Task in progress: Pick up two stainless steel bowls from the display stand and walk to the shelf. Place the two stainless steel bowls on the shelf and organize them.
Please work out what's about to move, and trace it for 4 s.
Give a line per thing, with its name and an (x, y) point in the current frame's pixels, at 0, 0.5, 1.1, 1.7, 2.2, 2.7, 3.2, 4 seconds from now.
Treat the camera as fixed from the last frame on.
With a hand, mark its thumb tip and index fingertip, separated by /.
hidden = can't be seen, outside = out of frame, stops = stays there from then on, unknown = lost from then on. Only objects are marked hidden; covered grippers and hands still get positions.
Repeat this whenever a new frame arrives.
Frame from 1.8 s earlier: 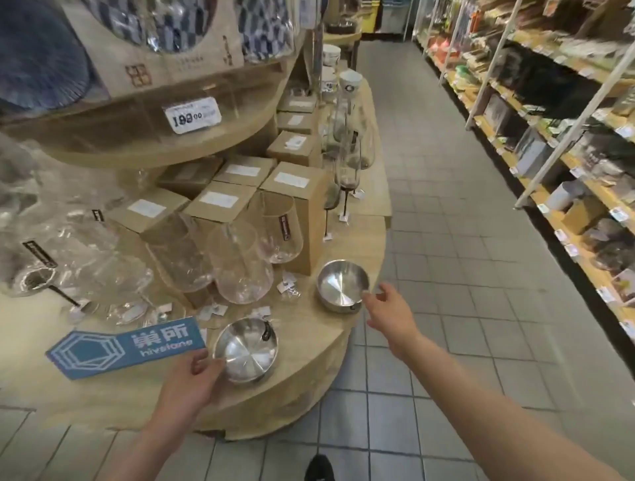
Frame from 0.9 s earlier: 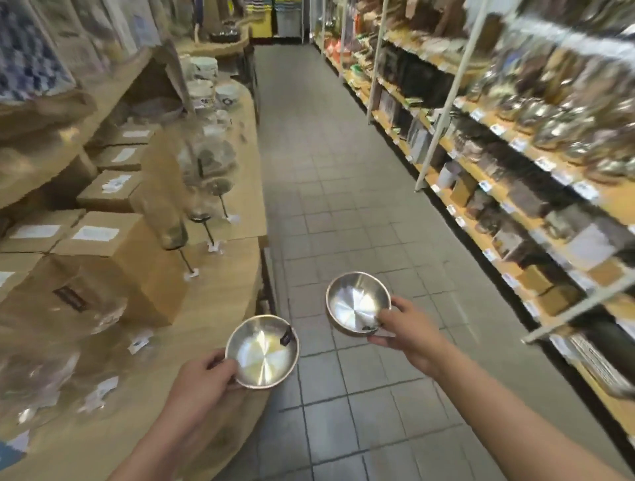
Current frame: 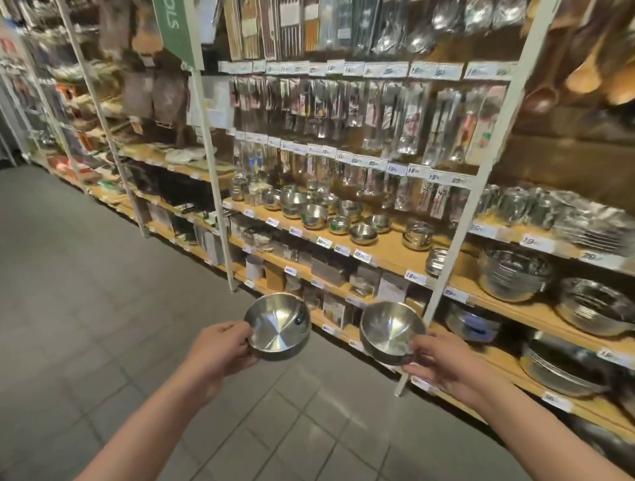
small brushed steel bowl: (277, 324) (325, 251) (343, 224) (361, 217) (377, 223) (395, 232) (402, 238) (400, 238)
small brushed steel bowl: (392, 331) (397, 268) (391, 242) (397, 248) (400, 251) (394, 259) stops
left hand: (251, 336)/(260, 337) (310, 250)/(314, 254) (331, 222)/(333, 226) (350, 214)/(352, 216) (368, 220)/(370, 221) (384, 227)/(386, 229) (394, 235)/(393, 234) (392, 237)/(390, 237)
right hand: (407, 348)/(404, 338) (405, 277)/(405, 275) (394, 246)/(395, 245) (395, 248)/(401, 249) (398, 249)/(404, 251) (412, 225)/(411, 226) (411, 237)/(412, 238) (407, 236)/(410, 234)

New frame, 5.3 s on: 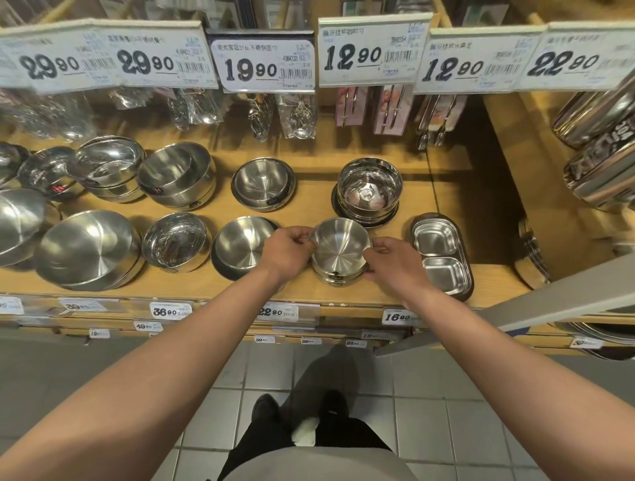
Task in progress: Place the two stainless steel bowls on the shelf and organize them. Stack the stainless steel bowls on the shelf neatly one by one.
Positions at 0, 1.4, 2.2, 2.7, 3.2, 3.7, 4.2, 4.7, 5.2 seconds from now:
small brushed steel bowl: (340, 248) (338, 264) stops
small brushed steel bowl: (243, 243) (243, 243) (248, 240) (248, 235) (241, 210) (263, 202) (300, 223) (311, 213) (334, 213)
small brushed steel bowl: (263, 181) (263, 181) (261, 182) (265, 173) (339, 188) (343, 234) (345, 240) (346, 243) (339, 259)
left hand: (315, 241)/(321, 235) (210, 246)/(217, 239) (233, 260)/(222, 235) (227, 238)/(225, 227) (224, 212)/(215, 205) (240, 203)/(237, 193) (272, 226)/(274, 216) (281, 215)/(286, 205) (298, 208)/(308, 199)
right hand: (362, 250)/(364, 243) (286, 187)/(292, 176) (268, 179)/(290, 179) (282, 178)/(286, 175) (357, 198)/(361, 188) (361, 239)/(367, 221) (368, 237)/(365, 239) (362, 239)/(365, 234) (360, 242)/(366, 233)

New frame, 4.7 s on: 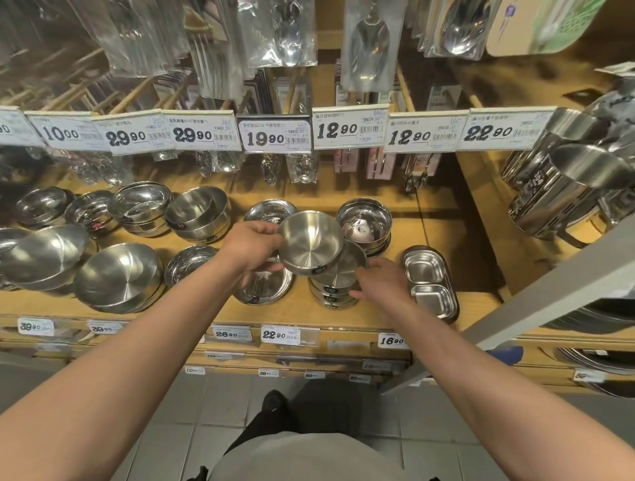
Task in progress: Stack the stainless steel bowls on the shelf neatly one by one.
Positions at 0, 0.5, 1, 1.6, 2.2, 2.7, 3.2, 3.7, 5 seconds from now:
small brushed steel bowl: (311, 242) (330, 243) (339, 254) stops
small brushed steel bowl: (342, 270) (336, 284) stops
left hand: (286, 244)/(290, 236) (300, 239)/(309, 232) (313, 242)/(318, 237) (316, 254)/(316, 251) (316, 255)/(312, 256) (324, 250)/(320, 257) (324, 255)/(318, 260) (319, 250)/(316, 258) (310, 244)/(312, 254)
right hand: (356, 267)/(359, 262) (354, 269)/(360, 261) (364, 246)/(361, 253) (358, 258)/(352, 259) (361, 256)/(357, 264) (350, 249)/(348, 252) (347, 254)/(343, 259) (353, 249)/(350, 250) (361, 252)/(356, 249)

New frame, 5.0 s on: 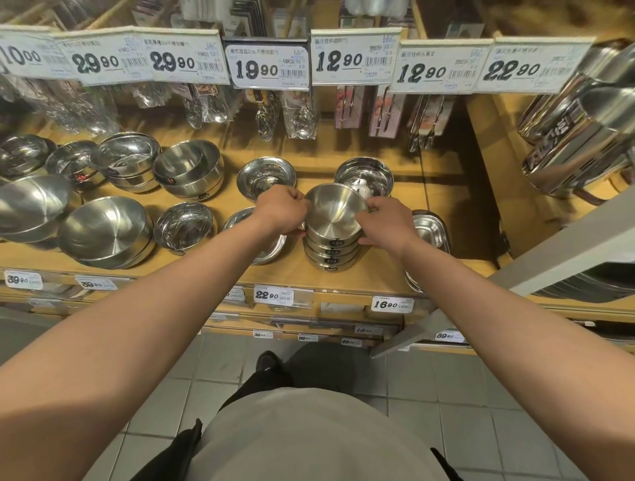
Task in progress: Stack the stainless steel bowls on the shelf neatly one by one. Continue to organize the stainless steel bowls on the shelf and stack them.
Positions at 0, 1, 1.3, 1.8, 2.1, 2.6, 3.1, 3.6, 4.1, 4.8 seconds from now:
wide brushed steel bowl: (104, 232) (104, 232) (104, 232) (104, 232) (104, 232) (104, 232) (104, 232) (104, 232) (108, 228) (118, 229)
left hand: (306, 203)/(307, 213) (306, 200)/(308, 207) (302, 201)/(303, 209) (145, 195)/(158, 204) (65, 218)/(78, 224) outside outside outside (64, 232)/(73, 232) (73, 240)/(80, 233)
right hand: (360, 212)/(354, 209) (359, 214)/(355, 213) (361, 209)/(356, 214) (310, 172)/(300, 166) (235, 184)/(225, 186) (115, 179)/(119, 189) (95, 181)/(96, 185) (129, 189)/(136, 185) (123, 235)/(136, 228) (134, 241)/(150, 225)

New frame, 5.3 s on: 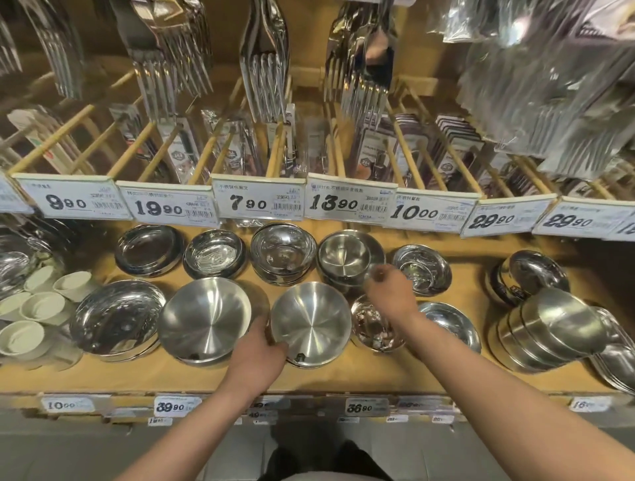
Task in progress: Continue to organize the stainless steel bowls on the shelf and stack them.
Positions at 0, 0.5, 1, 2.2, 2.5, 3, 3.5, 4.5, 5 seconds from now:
small brushed steel bowl: (345, 255) (342, 260) (403, 274) (595, 309) (582, 311) (578, 311) (578, 311) (568, 309) (580, 313)
left hand: (287, 340)/(284, 317) (258, 320)/(259, 299) (295, 288)/(301, 286) (577, 299)/(568, 312) (562, 313)/(552, 316) (561, 313)/(562, 317) (560, 315)/(560, 316) (545, 313)/(535, 313) (461, 322)/(456, 319)
right hand: (365, 278)/(364, 275) (357, 251)/(362, 253) (420, 288)/(419, 286) (624, 321)/(615, 308) (615, 317)/(610, 309) (610, 316)/(618, 312) (608, 318)/(620, 314) (619, 310)/(607, 302) (588, 306)/(569, 289)

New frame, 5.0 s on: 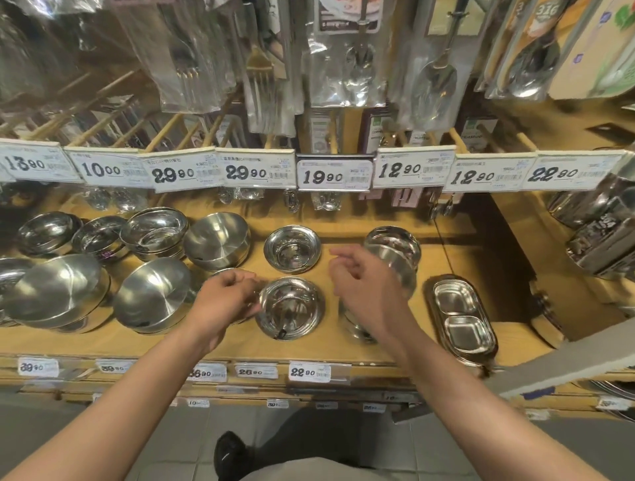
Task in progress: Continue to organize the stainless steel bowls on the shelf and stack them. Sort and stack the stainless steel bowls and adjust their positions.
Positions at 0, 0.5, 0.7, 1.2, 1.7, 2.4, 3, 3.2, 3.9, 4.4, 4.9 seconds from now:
wide brushed steel bowl: (154, 296) (154, 296) (154, 296) (154, 296) (154, 296) (154, 296) (154, 296) (154, 296) (145, 293) (89, 335) (100, 355)
small polished steel dish: (292, 249) (292, 249) (292, 249) (292, 249) (293, 248) (279, 301) (283, 303) (284, 302) (279, 303) stops
left hand: (259, 285)/(261, 284) (216, 339)/(216, 335) (217, 334)/(218, 328) (219, 285)/(223, 281) (182, 286)/(186, 281) (224, 296)/(230, 287) (199, 339)/(208, 332) (176, 344)/(176, 345) (122, 312)/(126, 310) (44, 365)/(49, 362) (51, 386)/(58, 380)
right hand: (332, 261)/(328, 247) (285, 328)/(310, 331) (288, 328)/(308, 331) (284, 313)/(304, 287) (306, 259)/(313, 267) (288, 325)/(301, 321) (294, 327)/(295, 333) (290, 328)/(293, 333) (196, 329)/(206, 331) (165, 317)/(177, 314) (183, 304)/(204, 292)

